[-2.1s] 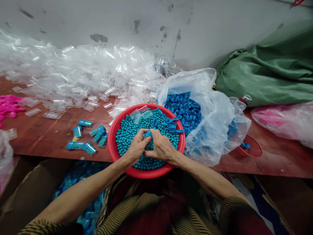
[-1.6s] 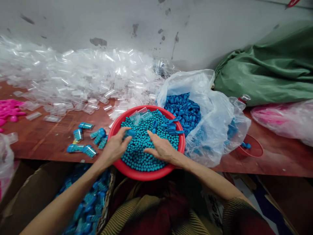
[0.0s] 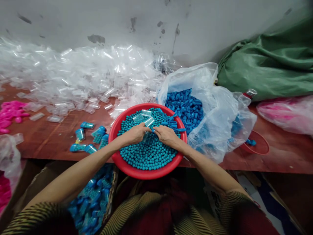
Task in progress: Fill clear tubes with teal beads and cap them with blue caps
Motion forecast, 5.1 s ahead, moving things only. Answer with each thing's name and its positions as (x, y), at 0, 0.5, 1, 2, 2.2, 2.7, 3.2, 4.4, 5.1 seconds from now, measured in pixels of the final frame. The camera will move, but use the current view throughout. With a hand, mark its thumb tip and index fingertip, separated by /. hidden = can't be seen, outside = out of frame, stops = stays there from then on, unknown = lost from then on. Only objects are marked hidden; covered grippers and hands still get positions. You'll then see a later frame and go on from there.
left hand: (142, 132)/(148, 131) (150, 137)/(147, 135) (146, 135)/(146, 131) (141, 140)/(141, 134) (145, 138)/(146, 134) (151, 135)/(149, 133) (153, 136)/(150, 135) (151, 132)/(148, 134) (151, 132)/(150, 125)
right hand: (155, 131)/(154, 130) (159, 132)/(157, 133) (157, 129)/(155, 126) (162, 129)/(159, 129) (158, 131)/(156, 131) (152, 129)/(152, 128) (158, 129)/(156, 128) (154, 127)/(151, 123) (151, 129)/(147, 130)

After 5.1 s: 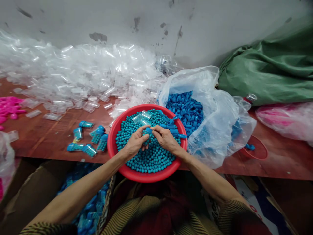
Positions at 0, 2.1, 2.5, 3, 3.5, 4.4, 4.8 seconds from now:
clear plastic tube: (147, 136) (97, 135) hidden hidden hidden hidden hidden
clear plastic tube: (145, 122) (145, 122) hidden hidden hidden (143, 141) (141, 143)
blue cap: (149, 131) (100, 133) hidden hidden hidden hidden hidden
bead-filled tube with blue cap: (89, 150) (89, 150) (89, 150) (77, 154) hidden hidden hidden
bead-filled tube with blue cap: (75, 147) (75, 147) (75, 147) (69, 148) (63, 149) (68, 148) (68, 148)
left hand: (152, 135)/(151, 126) (103, 134)/(100, 129) (110, 144)/(113, 135) (103, 145)/(106, 136) (96, 136)/(94, 129) (147, 142)/(145, 141) (146, 137)/(144, 139)
right hand: (152, 131)/(148, 131) (147, 128)/(147, 124) (144, 127)/(142, 119) (151, 132)/(149, 127) (152, 149)/(151, 148) (150, 140)/(148, 142) (157, 126)/(157, 128)

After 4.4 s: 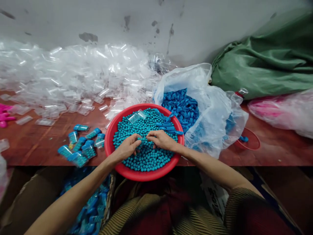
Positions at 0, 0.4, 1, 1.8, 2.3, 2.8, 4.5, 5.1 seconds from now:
blue cap: hidden hidden (147, 128) (141, 135) (140, 137) (141, 137) hidden hidden
left hand: (145, 141)/(143, 140) (143, 137)/(142, 139) (141, 136)/(139, 136) (144, 140)/(143, 135) stops
right hand: (148, 139)/(146, 141) (154, 125)/(154, 127) (146, 132)/(150, 130) (145, 136)/(142, 136) (144, 140)/(140, 142) (146, 136)/(143, 127) (164, 123)/(164, 125) (153, 138)/(151, 137)

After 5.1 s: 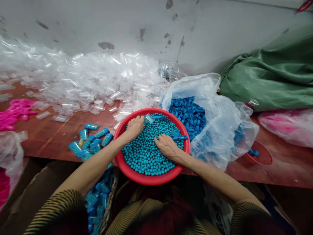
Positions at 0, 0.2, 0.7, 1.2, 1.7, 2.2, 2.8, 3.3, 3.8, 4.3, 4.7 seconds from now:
clear plastic tube: (143, 123) (144, 124) (145, 125) (148, 133) (150, 140) (153, 140) (150, 136) (156, 142) (160, 137) stops
blue cap: hidden hidden (158, 141) (163, 135) (163, 135) hidden hidden hidden (163, 134) (159, 135) (160, 134)
left hand: (143, 125)/(143, 121) (143, 125)/(145, 125) (146, 128)/(145, 127) (150, 144)/(151, 144) (151, 144)/(151, 138) (155, 146)/(154, 141) (152, 140)/(151, 134) (161, 141)/(159, 143) (162, 138)/(160, 140) (160, 139)/(157, 140) (161, 142)/(158, 140)
right hand: (159, 142)/(157, 142) (159, 145)/(157, 145) (159, 145)/(157, 141) (163, 135)/(160, 133) (162, 139)/(162, 135) (165, 136)/(163, 136) (164, 137)/(162, 136) (164, 136)/(161, 136) (164, 134)/(161, 133) (162, 136)/(156, 132) (164, 133)/(160, 133)

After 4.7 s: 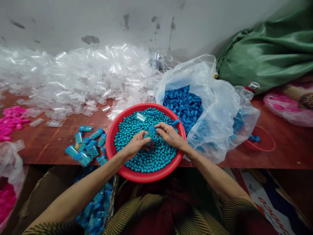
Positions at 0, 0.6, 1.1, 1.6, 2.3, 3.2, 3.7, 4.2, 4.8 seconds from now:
clear plastic tube: (150, 134) (148, 138) (147, 141) (146, 143) (147, 144) (143, 144) (92, 139) hidden hidden
blue cap: (153, 130) (150, 133) (149, 136) (147, 139) (148, 139) (143, 138) (96, 137) hidden hidden
left hand: (154, 138)/(151, 137) (153, 136)/(151, 128) (152, 138)/(151, 132) (149, 141)/(149, 135) (154, 143)/(153, 135) (145, 139)/(144, 135) (98, 139)/(96, 133) (139, 112)/(135, 111) (142, 123)/(140, 113)
right hand: (157, 129)/(154, 129) (154, 132)/(153, 136) (153, 138)/(152, 141) (155, 137)/(151, 128) (143, 155)/(145, 127) (142, 156)/(142, 134) (153, 134)/(154, 130) (169, 118)/(170, 117) (162, 130)/(154, 127)

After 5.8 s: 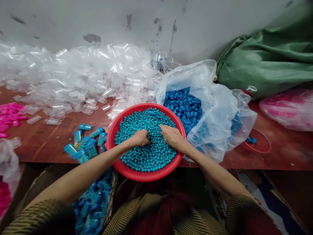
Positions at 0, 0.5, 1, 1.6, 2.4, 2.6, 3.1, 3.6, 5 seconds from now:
clear plastic tube: (146, 129) (149, 133) (148, 133) (148, 135) (148, 135) (147, 135) (146, 139) (146, 139) (89, 142)
blue cap: (159, 132) (157, 129) (152, 130) (152, 131) (151, 132) (150, 132) (148, 135) (147, 136) (93, 141)
left hand: (149, 143)/(148, 139) (154, 134)/(153, 129) (151, 133)/(148, 130) (152, 135)/(150, 129) (152, 136)/(151, 131) (151, 136)/(150, 129) (152, 136)/(151, 131) (151, 138)/(149, 134) (94, 142)/(93, 136)
right hand: (162, 132)/(159, 128) (160, 130)/(155, 124) (159, 133)/(153, 127) (157, 134)/(152, 129) (155, 134)/(150, 132) (155, 134)/(150, 134) (153, 138)/(149, 139) (154, 133)/(150, 124) (166, 135)/(157, 135)

